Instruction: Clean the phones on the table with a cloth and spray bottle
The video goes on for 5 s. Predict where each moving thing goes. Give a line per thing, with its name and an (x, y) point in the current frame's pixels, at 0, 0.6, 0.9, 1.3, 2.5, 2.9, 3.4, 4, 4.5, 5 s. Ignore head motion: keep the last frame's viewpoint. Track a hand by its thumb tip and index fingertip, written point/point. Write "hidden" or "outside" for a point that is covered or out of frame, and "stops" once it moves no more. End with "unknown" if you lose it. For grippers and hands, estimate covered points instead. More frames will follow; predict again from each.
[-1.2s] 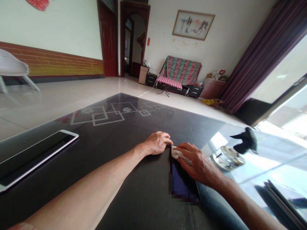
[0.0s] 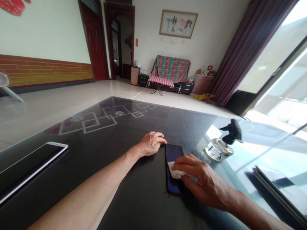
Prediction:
small white cloth: (175, 171) (178, 162) (177, 150) (179, 151) (182, 193) (174, 187) (185, 178) (182, 166) (170, 165) (176, 156)
right hand: (185, 175)/(173, 173) (185, 165)/(176, 165) (182, 152)/(176, 153) (187, 154)/(180, 155) (198, 203)/(182, 201) (188, 195)/(175, 195) (197, 182)/(189, 188) (190, 170)/(187, 177) (177, 169)/(168, 169) (183, 161)/(174, 160)

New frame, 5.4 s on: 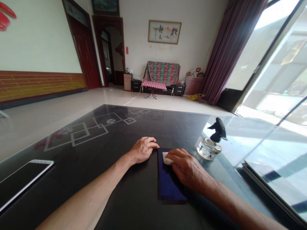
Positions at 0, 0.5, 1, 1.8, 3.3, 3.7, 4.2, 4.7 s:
small white cloth: (167, 158) (166, 155) (162, 160) (164, 176) (161, 150) (162, 175) (159, 155) (169, 198)
left hand: (150, 147)/(158, 149) (150, 147)/(158, 149) (150, 147)/(158, 149) (156, 152)/(158, 148) (150, 151)/(156, 148) stops
right hand: (173, 163)/(165, 163) (173, 158)/(165, 158) (169, 162)/(162, 165) (173, 182)/(164, 184) (165, 152)/(160, 155) (171, 179)/(162, 182) (166, 157)/(160, 161) (181, 204)/(172, 210)

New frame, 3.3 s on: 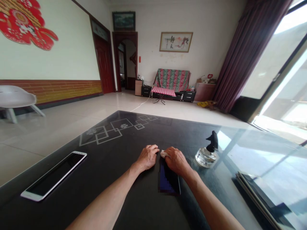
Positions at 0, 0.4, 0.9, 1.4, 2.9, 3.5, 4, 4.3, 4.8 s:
small white cloth: (164, 154) (162, 173) (162, 157) (166, 190) (175, 161) (182, 170) (183, 166) (173, 166) (170, 161)
right hand: (167, 156)/(163, 158) (169, 176)/(162, 177) (167, 159)/(162, 162) (175, 195)/(167, 198) (181, 163)/(176, 166) (189, 175)/(179, 173) (187, 169)/(178, 168) (179, 167)/(171, 167) (175, 164)/(168, 165)

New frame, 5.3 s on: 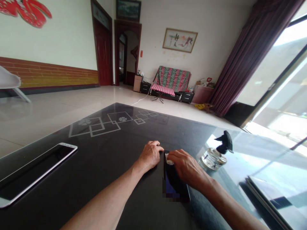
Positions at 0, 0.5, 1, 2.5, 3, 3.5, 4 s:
red phone with dark blue screen: (174, 178) (174, 178) (174, 178) (184, 174) (184, 171) (180, 172) (183, 167)
small white cloth: (169, 159) (168, 175) (180, 194) (193, 167) (192, 167) (191, 167) (193, 164)
left hand: (158, 150)/(164, 152) (157, 150)/(164, 151) (158, 151)/(165, 151) (184, 177)/(168, 150) (177, 180)/(169, 153) (169, 184)/(174, 158) (166, 177)/(177, 157)
right hand: (175, 161)/(167, 162) (175, 178)/(166, 180) (192, 200)/(175, 200) (200, 174)/(191, 170) (200, 175)/(190, 171) (200, 174)/(190, 169) (201, 170)/(191, 163)

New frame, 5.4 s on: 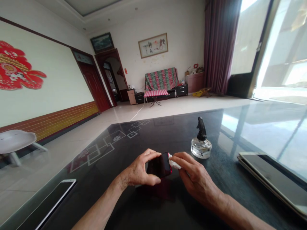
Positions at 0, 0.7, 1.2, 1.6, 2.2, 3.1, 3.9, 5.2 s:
red phone with dark blue screen: (158, 167) (160, 166) (162, 168) (157, 163) (147, 158) (149, 154) (153, 149) (152, 144)
small white cloth: (174, 162) (175, 161) (176, 160) (169, 151) (159, 144) (157, 138) (160, 134) (157, 133)
left hand: (157, 182)/(165, 158) (160, 180)/(166, 156) (159, 182)/(166, 157) (157, 177)/(161, 152) (149, 168)/(152, 146) (147, 168)/(153, 145) (153, 159)/(158, 138) (153, 153)/(154, 133)
right hand: (183, 166)/(169, 161) (182, 164)/(170, 158) (183, 163)/(172, 157) (174, 154)/(165, 149) (162, 146)/(155, 146) (161, 140)/(154, 140) (167, 138)/(157, 135) (162, 135)/(154, 133)

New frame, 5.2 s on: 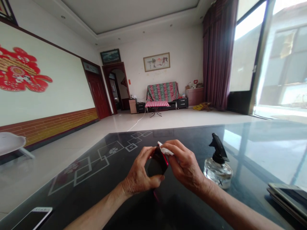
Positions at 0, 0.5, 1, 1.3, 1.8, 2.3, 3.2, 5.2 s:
red phone with dark blue screen: (157, 164) (154, 169) (156, 170) (157, 170) (155, 169) (150, 166) (149, 186) (148, 201)
small white cloth: (166, 150) (164, 164) (162, 157) (170, 149) (170, 147) (169, 146) (166, 149) (158, 161)
left hand: (158, 176)/(160, 150) (156, 183)/(154, 152) (158, 184)/(157, 153) (158, 184)/(158, 152) (156, 182)/(157, 151) (151, 172)/(153, 149) (145, 169)/(158, 164) (145, 169)/(164, 182)
right hand: (171, 153)/(161, 150) (174, 167)/(158, 163) (172, 163)/(157, 157) (179, 154)/(165, 149) (179, 152)/(166, 149) (178, 151)/(166, 145) (173, 154)/(162, 149) (161, 168)/(153, 163)

